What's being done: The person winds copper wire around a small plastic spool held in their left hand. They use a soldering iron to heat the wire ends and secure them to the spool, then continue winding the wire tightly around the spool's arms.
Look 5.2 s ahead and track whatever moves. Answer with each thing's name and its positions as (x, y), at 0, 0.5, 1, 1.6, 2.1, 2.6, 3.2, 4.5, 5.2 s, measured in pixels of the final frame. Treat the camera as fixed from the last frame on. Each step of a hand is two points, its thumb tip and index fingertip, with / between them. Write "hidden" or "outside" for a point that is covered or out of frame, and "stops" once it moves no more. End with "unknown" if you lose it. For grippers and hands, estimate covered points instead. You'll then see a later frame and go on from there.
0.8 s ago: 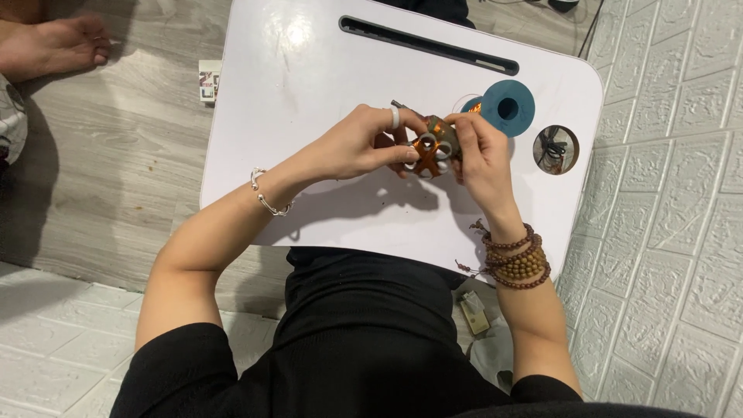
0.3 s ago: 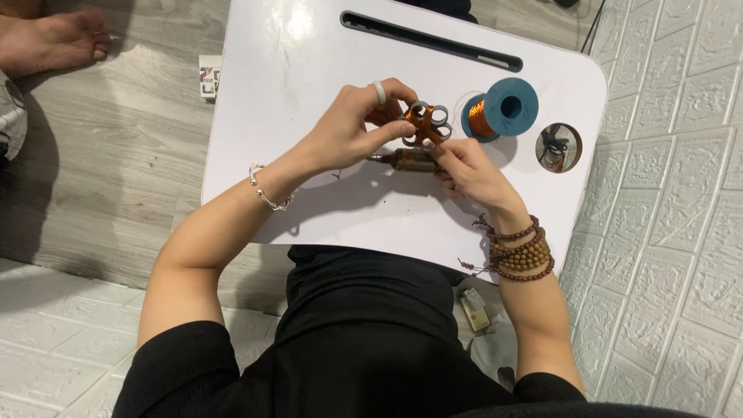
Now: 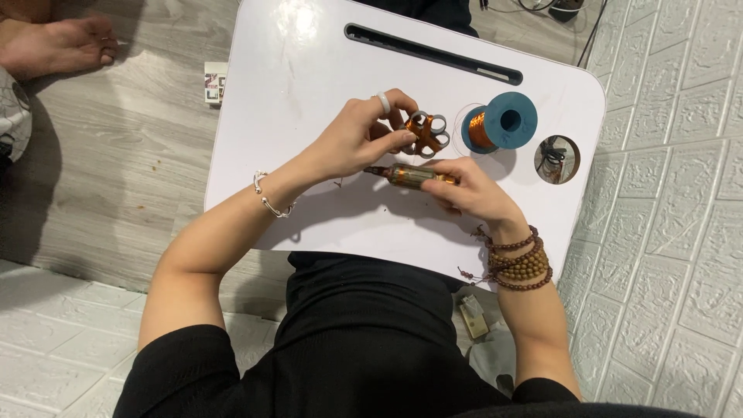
small multi-armed spool wound with copper wire: (426, 132) (427, 122) (424, 117) (396, 127) (402, 136) (409, 155) (410, 157) (422, 135) (410, 145)
motor armature with metal shaft: (413, 176) (425, 152) (423, 148) (416, 143) (450, 135) (454, 136) (451, 138) (407, 185) (441, 153)
left hand: (411, 131)/(421, 115) (415, 125)/(427, 108) (412, 167)/(432, 109) (421, 150)/(404, 129) (414, 141)/(418, 127) (417, 158)/(427, 142) (416, 155)/(425, 143) (414, 138)/(410, 120) (413, 144)/(420, 131)
right hand: (422, 181)/(422, 194) (454, 135)/(419, 174) (448, 135)/(417, 168) (401, 172)/(417, 127) (442, 142)/(430, 140) (448, 137)/(444, 132) (461, 125)/(445, 118) (410, 199)/(409, 173) (420, 156)/(434, 140)

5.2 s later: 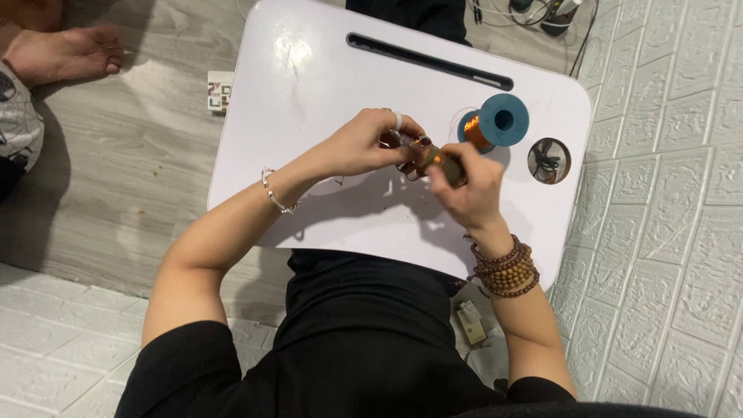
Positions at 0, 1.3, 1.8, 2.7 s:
small multi-armed spool wound with copper wire: (413, 156) (431, 155) (429, 138) (427, 143)
motor armature with metal shaft: (442, 164) hidden (424, 180) (444, 168)
left hand: (417, 155)/(423, 142) (417, 154)/(419, 140) (417, 142)/(417, 125) (414, 150)/(422, 132)
right hand: (423, 166)/(435, 151) (422, 178)/(427, 173) (417, 194)/(429, 180) (435, 180)/(443, 157)

